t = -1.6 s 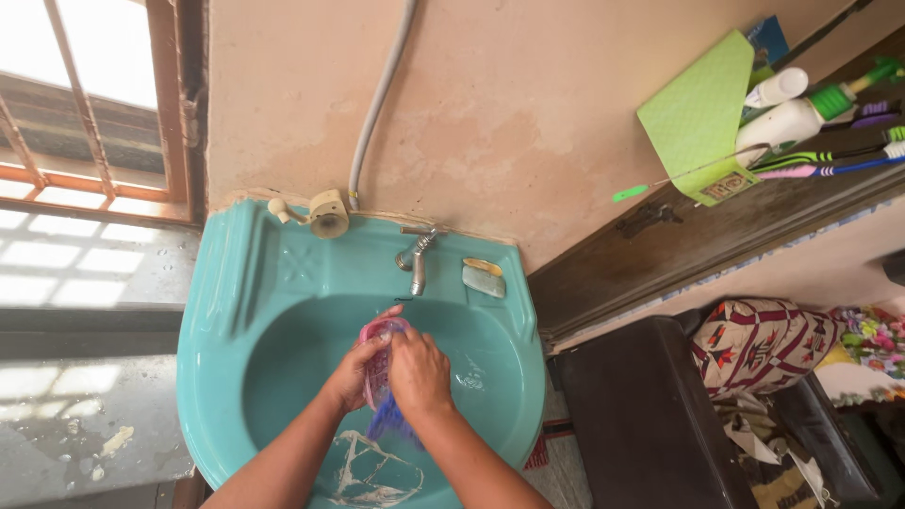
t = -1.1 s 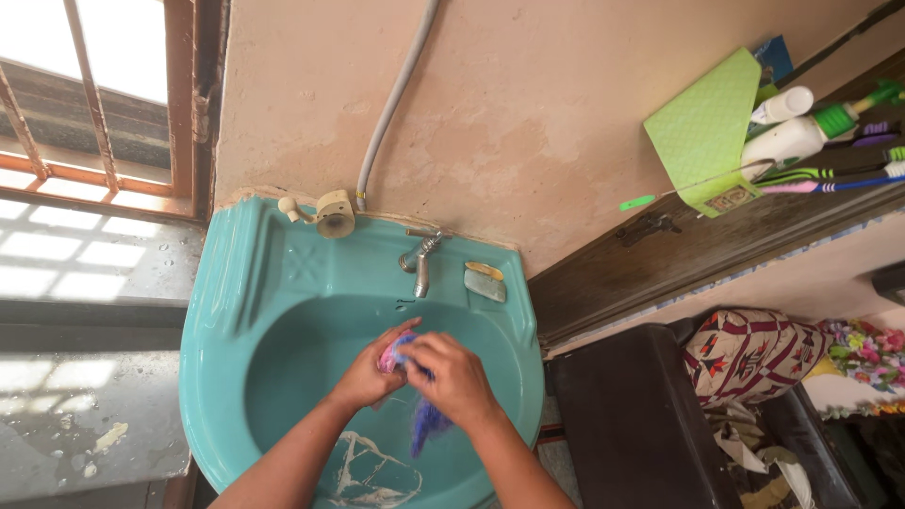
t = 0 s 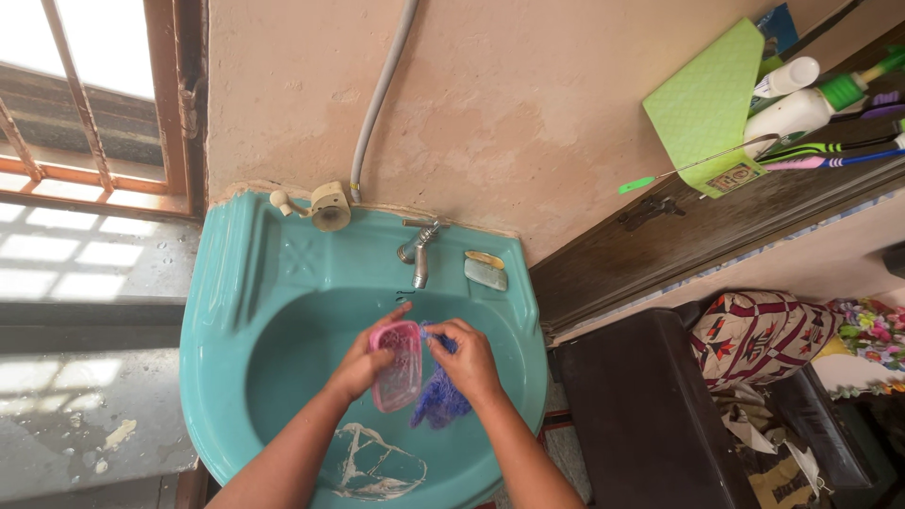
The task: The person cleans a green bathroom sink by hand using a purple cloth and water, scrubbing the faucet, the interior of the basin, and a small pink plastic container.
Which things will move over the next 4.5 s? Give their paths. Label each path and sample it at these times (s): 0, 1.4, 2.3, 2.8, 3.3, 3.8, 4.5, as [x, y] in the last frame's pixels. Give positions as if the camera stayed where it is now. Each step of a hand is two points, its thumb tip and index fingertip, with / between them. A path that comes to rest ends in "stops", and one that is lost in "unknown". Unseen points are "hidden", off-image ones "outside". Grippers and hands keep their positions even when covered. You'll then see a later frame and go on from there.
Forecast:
small pink plastic soap dish: [397, 366] [378, 350] [383, 354] [378, 349] [374, 354] [370, 350] [373, 358]
purple-blue mesh scrubbing cloth: [440, 392] [416, 440] [394, 431] [421, 429] [410, 420] [402, 427] [422, 366]
left hand: [390, 363]/[410, 312] [367, 321]/[370, 306] [362, 305]/[374, 311] [348, 303]/[366, 309] [360, 326]/[365, 319] [358, 324]/[360, 309] [369, 310]/[392, 307]
right hand: [429, 338]/[427, 326] [412, 407]/[408, 393] [387, 390]/[381, 377] [412, 400]/[406, 387] [406, 391]/[404, 378] [393, 396]/[387, 384] [388, 360]/[374, 327]

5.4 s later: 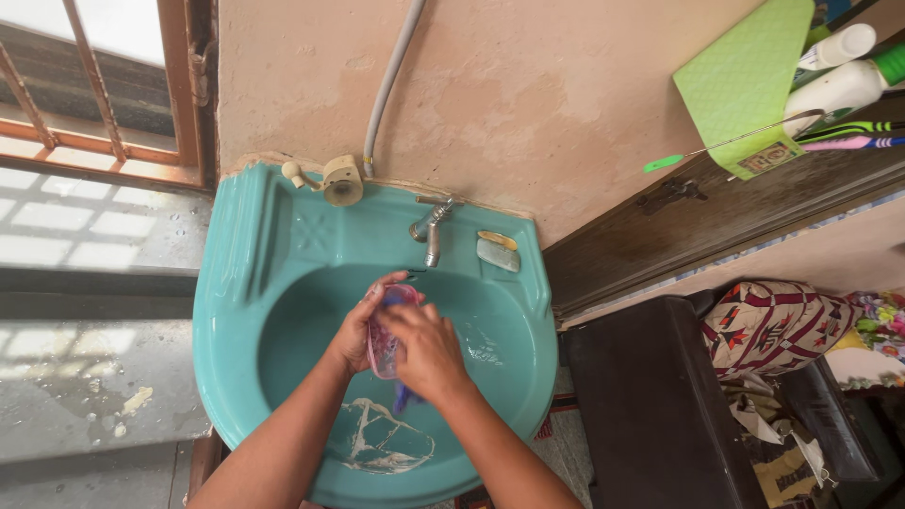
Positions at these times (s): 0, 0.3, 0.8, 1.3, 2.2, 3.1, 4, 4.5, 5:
small pink plastic soap dish: [387, 334] [392, 330] [384, 331] [387, 324] [372, 308] [401, 326] [421, 322] [400, 308] [412, 306]
purple-blue mesh scrubbing cloth: [403, 383] [426, 386] [414, 346] [408, 407] [422, 391] [433, 365] stops
left hand: [378, 286]/[404, 275] [377, 286]/[405, 276] [385, 290]/[403, 278] [373, 284]/[394, 266] [359, 275]/[362, 255] [376, 288]/[399, 289] [401, 277]/[412, 290] [383, 291]/[400, 301] [394, 294]/[404, 285]
right hand: [406, 346]/[385, 307] [424, 391]/[392, 376] [405, 335]/[395, 297] [406, 387]/[394, 356] [422, 381]/[401, 334] [436, 289]/[427, 282] [437, 284]/[423, 288] [400, 306]/[400, 307] [440, 343]/[428, 317]

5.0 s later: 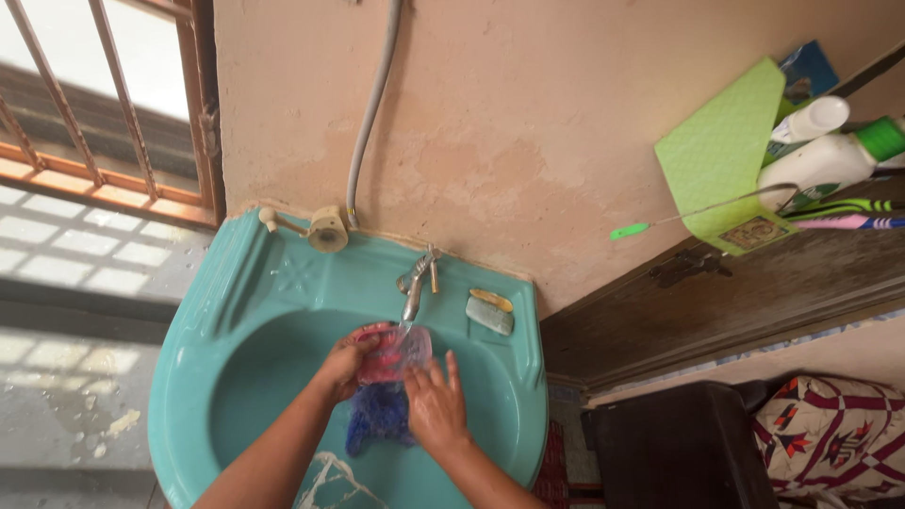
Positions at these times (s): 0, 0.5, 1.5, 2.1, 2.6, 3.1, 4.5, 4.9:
small pink plastic soap dish: [394, 353] [408, 353] [381, 367] [339, 346] [343, 341] [342, 338] [354, 346] [347, 349]
purple-blue mesh scrubbing cloth: [379, 414] [379, 414] [379, 414] [379, 414] [366, 387] [345, 390] [322, 386] [361, 369]
left hand: [377, 338]/[390, 331] [383, 326]/[397, 328] [378, 336]/[383, 328] [320, 339]/[325, 323] [321, 334]/[332, 321] [327, 342]/[341, 320] [331, 337]/[347, 323] [333, 335]/[350, 326]
right hand: [417, 396]/[409, 367] [364, 385]/[366, 358] [408, 392]/[398, 398] [423, 298]/[417, 303] [393, 410]/[380, 393] [376, 401]/[356, 369] [345, 408]/[320, 375] [388, 387]/[371, 357]

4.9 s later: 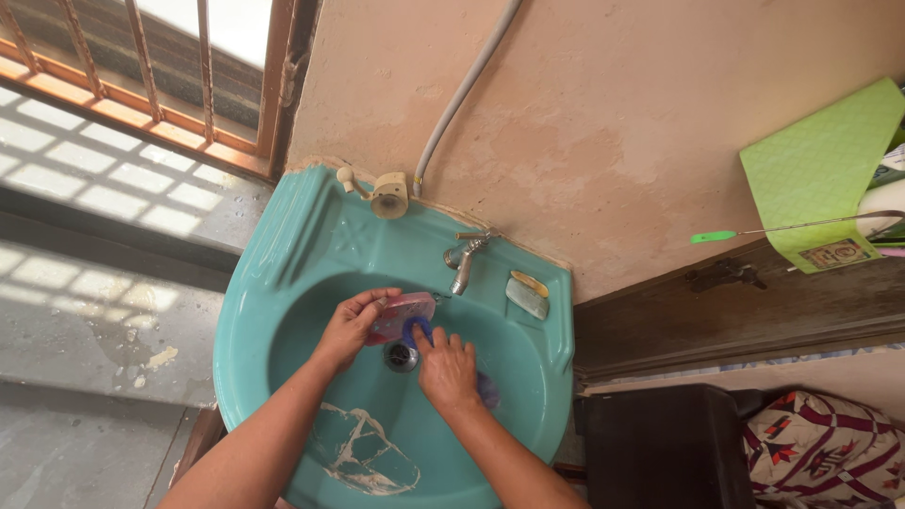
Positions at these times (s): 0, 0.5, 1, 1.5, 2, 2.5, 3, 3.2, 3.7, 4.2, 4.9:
small pink plastic soap dish: [397, 315] [407, 316] [408, 318] [406, 317] [403, 327] [391, 309] [395, 336] [399, 320] stops
purple-blue mesh scrubbing cloth: [420, 336] [388, 362] [421, 342] [377, 363] [417, 354] [384, 368] [424, 318] [403, 341] [422, 320] [429, 370] [420, 360]
left hand: [385, 301]/[400, 293] [384, 302]/[399, 291] [386, 300]/[402, 296] [382, 302]/[396, 290] [385, 293]/[402, 297] [367, 286]/[404, 290] [395, 299]/[414, 325] [397, 299]/[411, 314] [402, 303]/[410, 332] [396, 300]/[410, 317] [391, 296]/[413, 310]
right hand: [431, 355]/[417, 325] [392, 373]/[380, 343] [428, 369]/[421, 334] [379, 379]/[378, 338] [419, 370]/[418, 350] [384, 376]/[379, 350] [451, 339]/[420, 309] [421, 372]/[403, 337] [442, 345]/[419, 316] [419, 341]/[418, 325] [434, 313]/[435, 299]

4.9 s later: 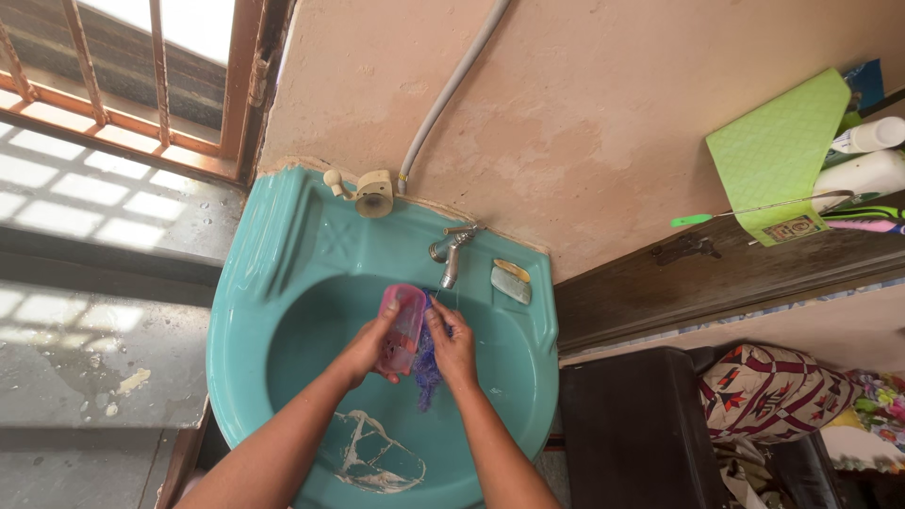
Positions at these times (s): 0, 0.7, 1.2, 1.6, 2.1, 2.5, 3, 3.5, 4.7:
small pink plastic soap dish: [400, 329] [403, 324] [405, 339] [401, 336] [399, 326] [400, 341] stops
purple-blue mesh scrubbing cloth: [427, 361] [418, 392] [439, 364] [429, 403] [444, 356] [452, 357] [443, 360] [439, 370] [442, 389]
left hand: [390, 301]/[408, 312] [409, 318]/[405, 306] [407, 317]/[412, 315] [397, 307]/[405, 316] [398, 334]/[400, 307] [401, 344]/[407, 335] [401, 352]/[408, 343] stops
right hand: [431, 313]/[429, 300] [402, 340]/[409, 342] [428, 316]/[434, 315] [417, 362]/[420, 357] [442, 365]/[440, 346] [452, 356]/[451, 343] [425, 359]/[440, 336] [435, 361]/[421, 348] [427, 366]/[418, 350]

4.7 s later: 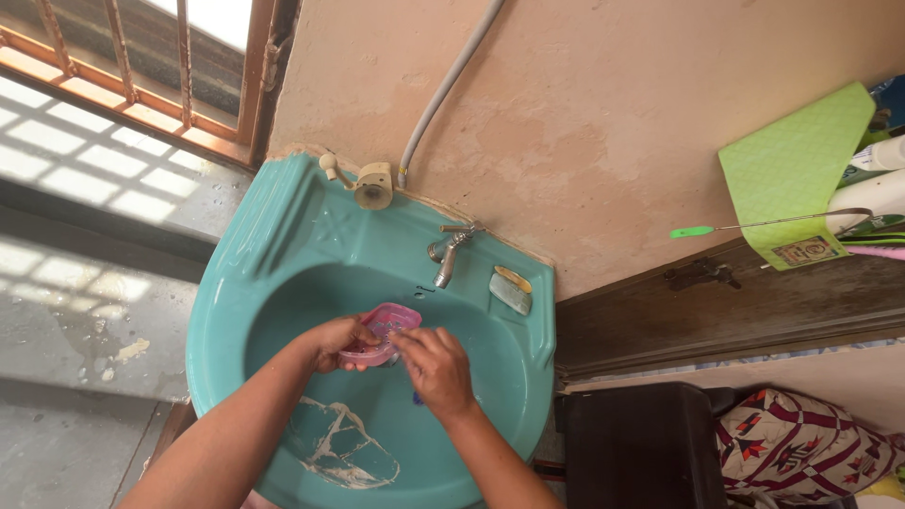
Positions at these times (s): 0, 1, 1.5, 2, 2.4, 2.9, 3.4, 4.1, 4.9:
small pink plastic soap dish: [380, 334] [375, 329] [378, 327] [361, 323] [357, 328] [357, 333] [353, 327] [350, 323] [391, 336]
purple-blue mesh scrubbing cloth: [414, 379] [439, 377] [414, 396] [397, 382] [391, 384] [401, 391] [391, 386] [386, 383] [443, 359]
left hand: [379, 341]/[390, 331] [373, 336]/[381, 316] [376, 329]/[385, 319] [346, 279]/[366, 294] [358, 287]/[360, 303] [356, 286]/[358, 307] [361, 288]/[349, 294] [360, 282]/[349, 289] [401, 386]/[417, 292]
right hand: [403, 354]/[394, 335] [383, 372]/[367, 356] [384, 366]/[385, 347] [378, 357]/[391, 344] [370, 358]/[375, 342] [379, 369]/[384, 358] [374, 358]/[382, 349] [368, 354]/[378, 347] [430, 330]/[433, 316]

